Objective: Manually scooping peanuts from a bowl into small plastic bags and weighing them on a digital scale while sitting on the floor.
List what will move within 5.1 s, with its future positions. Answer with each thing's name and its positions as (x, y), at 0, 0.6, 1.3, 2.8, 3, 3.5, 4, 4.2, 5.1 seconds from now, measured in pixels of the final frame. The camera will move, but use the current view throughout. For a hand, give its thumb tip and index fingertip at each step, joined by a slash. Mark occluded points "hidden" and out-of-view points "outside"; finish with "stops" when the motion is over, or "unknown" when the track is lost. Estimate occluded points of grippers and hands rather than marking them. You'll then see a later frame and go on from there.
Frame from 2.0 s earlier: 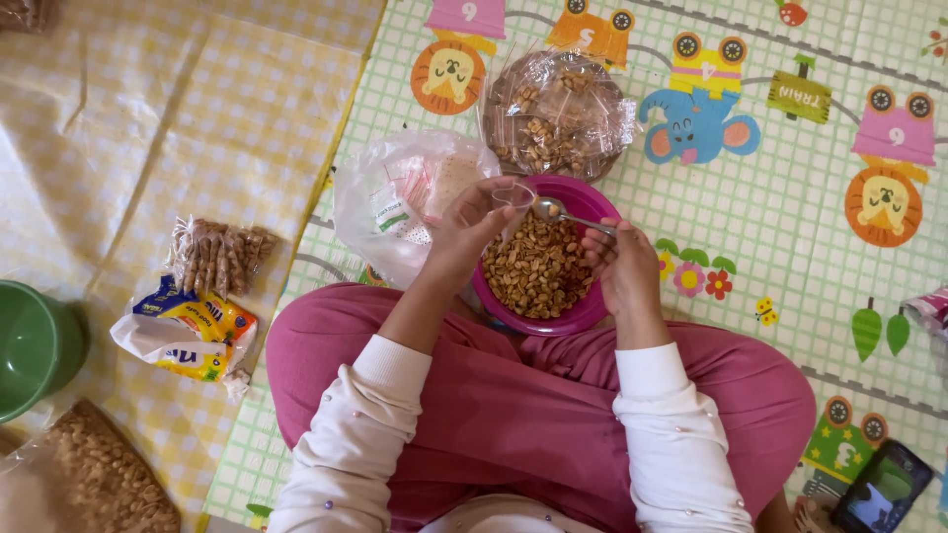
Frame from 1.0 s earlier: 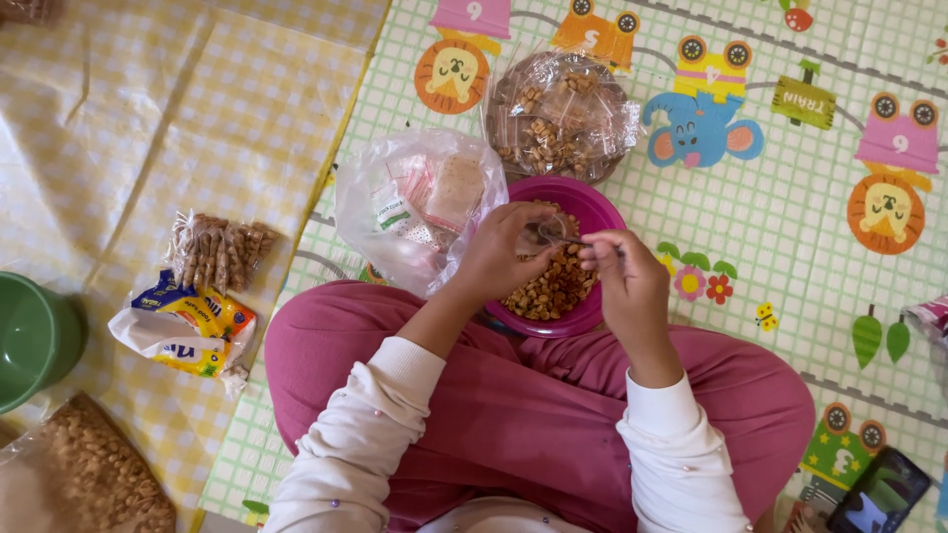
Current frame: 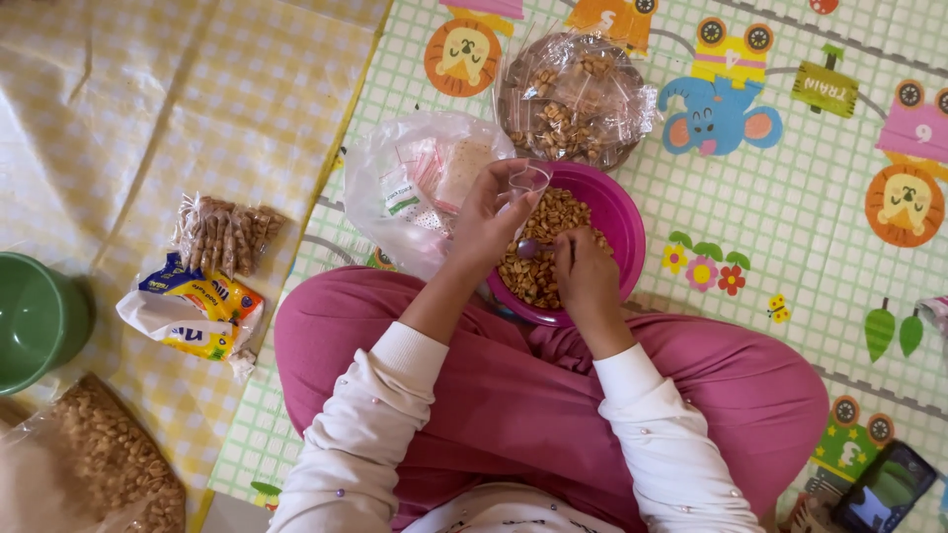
metal spoon: (542, 246) (548, 242) (627, 207) (611, 206) (569, 218) (557, 223) (558, 230) (561, 228) (568, 223)
small clear zip bag: (524, 187) (527, 188) (543, 202) (499, 171) (494, 168) (492, 176) (487, 175) (484, 177) (502, 192)
left hand: (541, 197)/(528, 165) (544, 199)/(528, 165) (554, 222)/(548, 183) (515, 178)/(503, 145) (490, 173)/(492, 143) (469, 164)/(472, 158) (474, 169)/(479, 148) (463, 165)/(478, 133) (475, 184)/(476, 153)
right hand: (563, 235)/(561, 241) (580, 233)/(567, 232) (687, 207)/(668, 207) (662, 209)/(642, 207) (606, 219)/(591, 218) (590, 223)/(573, 221) (595, 223)/(577, 223) (599, 221)/(580, 222) (616, 218)/(594, 219)

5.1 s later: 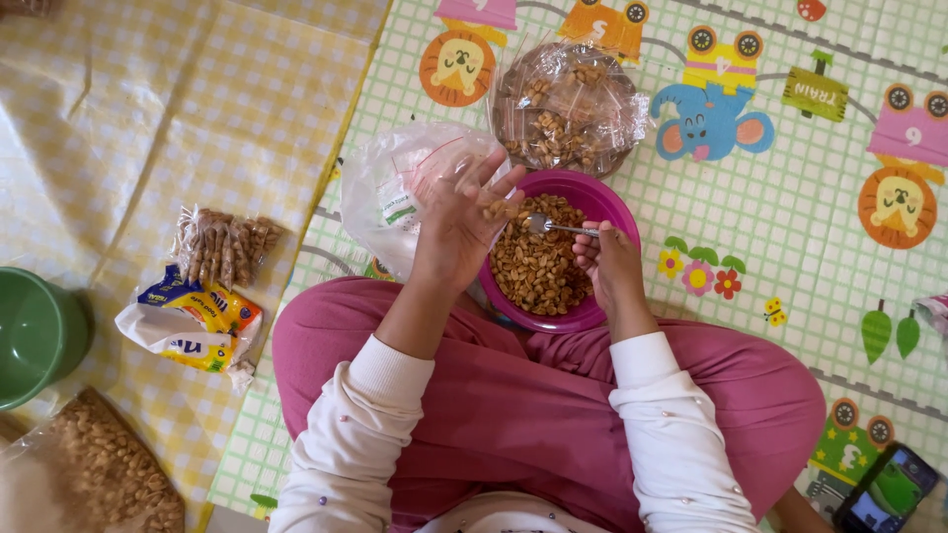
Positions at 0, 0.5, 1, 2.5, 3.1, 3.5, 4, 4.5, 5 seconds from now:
metal spoon: (563, 228) (594, 231) (625, 250) hidden hidden hidden hidden hidden (588, 256)
small clear zip bag: (495, 200) (525, 217) (555, 233) (601, 239) (573, 261) (574, 260) (572, 251) (567, 247) (250, 277)
left hand: (468, 192)/(469, 162) (514, 188)/(522, 190) (544, 198)/(559, 213) (585, 272)/(593, 258) (575, 235)/(575, 227) (571, 234)/(572, 231) (564, 230)/(564, 229) (550, 229)/(547, 229) (189, 280)/(187, 279)
right hand: (610, 222)/(588, 224) (633, 222)/(615, 227) (627, 256)/(623, 248) (595, 233)/(595, 225) (581, 240)/(585, 229) (572, 240)/(577, 228) (573, 238)/(574, 230) (586, 241)/(588, 238) (612, 230)/(606, 219)

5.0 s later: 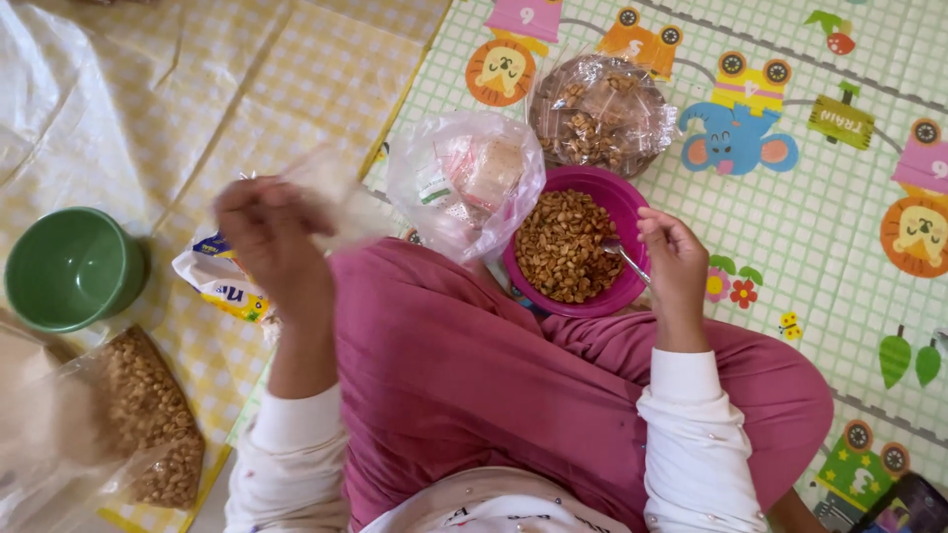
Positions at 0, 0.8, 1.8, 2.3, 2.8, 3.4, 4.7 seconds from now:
small clear zip bag: (329, 192) (284, 346) (292, 350) stops
left hand: (272, 197)/(271, 196) (303, 355)/(272, 359) (491, 168)/(480, 175) (500, 190)/(509, 151) (501, 188)/(503, 151) (499, 186)/(495, 155) (488, 155)/(489, 154)
right hand: (644, 219)/(640, 210) (633, 223)/(621, 216) (619, 246)/(617, 243) (612, 248)/(609, 238) stops

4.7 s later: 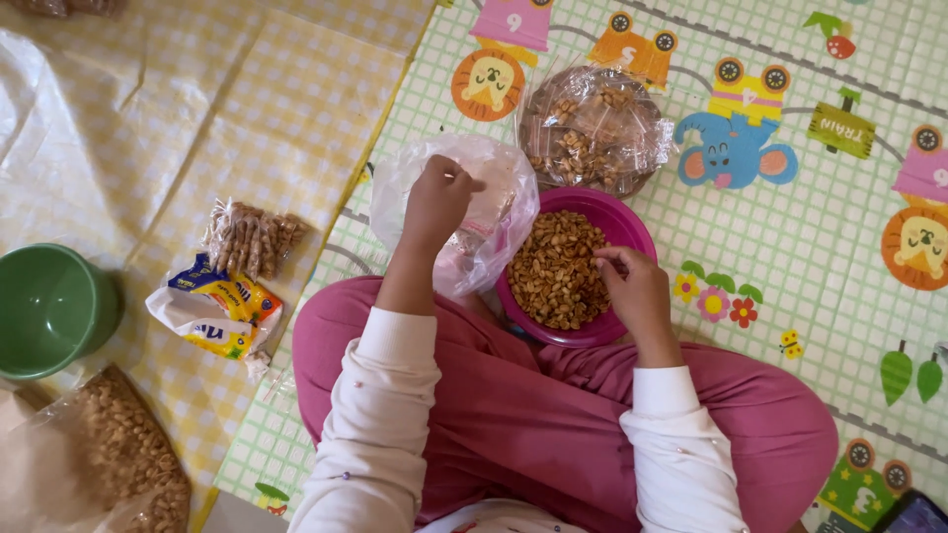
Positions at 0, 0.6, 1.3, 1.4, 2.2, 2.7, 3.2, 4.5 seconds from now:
small clear zip bag: (486, 190) (564, 260) (596, 252) (594, 260) (578, 277) (577, 267) (572, 259) (563, 260)
left hand: (464, 177)/(465, 175) (535, 261)/(527, 248) (553, 269)/(560, 260) (561, 273)/(564, 252) (569, 283)/(571, 274) (567, 282)/(571, 274) (576, 286)/(568, 272) (569, 291)/(566, 286)
right hand: (600, 262)/(596, 255) (598, 285)/(595, 271) (610, 275)/(626, 261) (599, 277)/(613, 264) (565, 293)/(576, 280) (563, 292)/(570, 279) (569, 288)/(572, 281) (576, 294)/(574, 285)

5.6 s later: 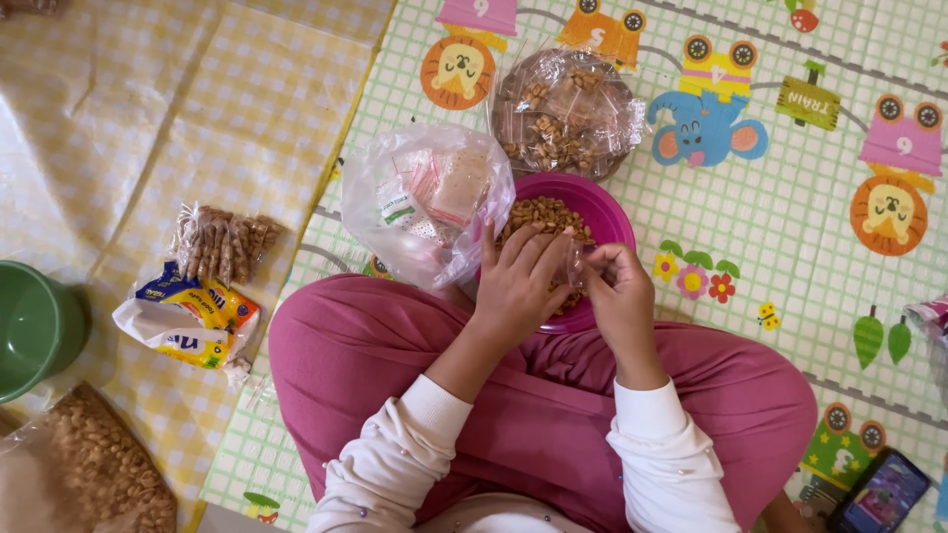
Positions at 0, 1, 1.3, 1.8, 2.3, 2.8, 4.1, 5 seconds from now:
small clear zip bag: (569, 264) (565, 263) (556, 261) (567, 274) (573, 271) (452, 182) (531, 218) (534, 213)
white digital kitchen scale: hidden hidden hidden hidden hidden (89, 17) (89, 17) (160, 65)
left hand: (580, 275)/(569, 231) (546, 253)/(540, 238) (529, 241)/(531, 241) (584, 279)/(572, 253) (578, 270)/(578, 256) (451, 184)/(436, 161) (229, 212)/(239, 204) (188, 148)/(203, 140)
right hand: (582, 266)/(586, 259) (603, 274)/(607, 261) (596, 272)/(597, 263) (567, 284)/(573, 271) (573, 276)/(571, 269) (620, 298)/(638, 277) (531, 226)/(572, 184) (537, 230)/(553, 199)

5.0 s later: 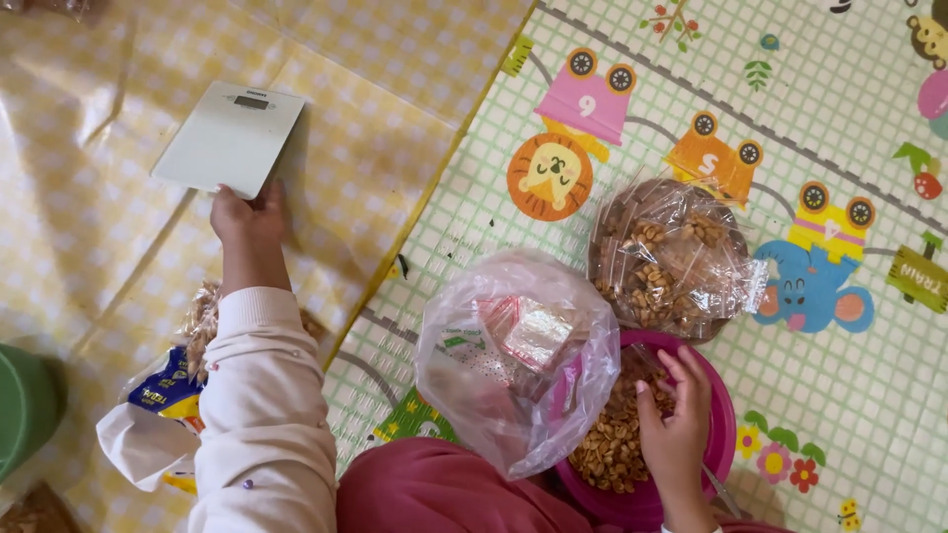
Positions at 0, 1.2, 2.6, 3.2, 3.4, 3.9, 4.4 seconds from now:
white digital kitchen scale: (230, 139) outside (736, 335) (741, 348) (743, 350) (757, 356) (757, 356)
left hand: (219, 188)/(236, 176) (538, 459)/(545, 442) outside outside outside outside outside
right hand: (638, 386)/(661, 354) outside/(726, 519) (796, 341)/(766, 345) (813, 358)/(776, 364) (800, 360)/(772, 368) (755, 386)/(806, 378) (750, 379)/(806, 371)

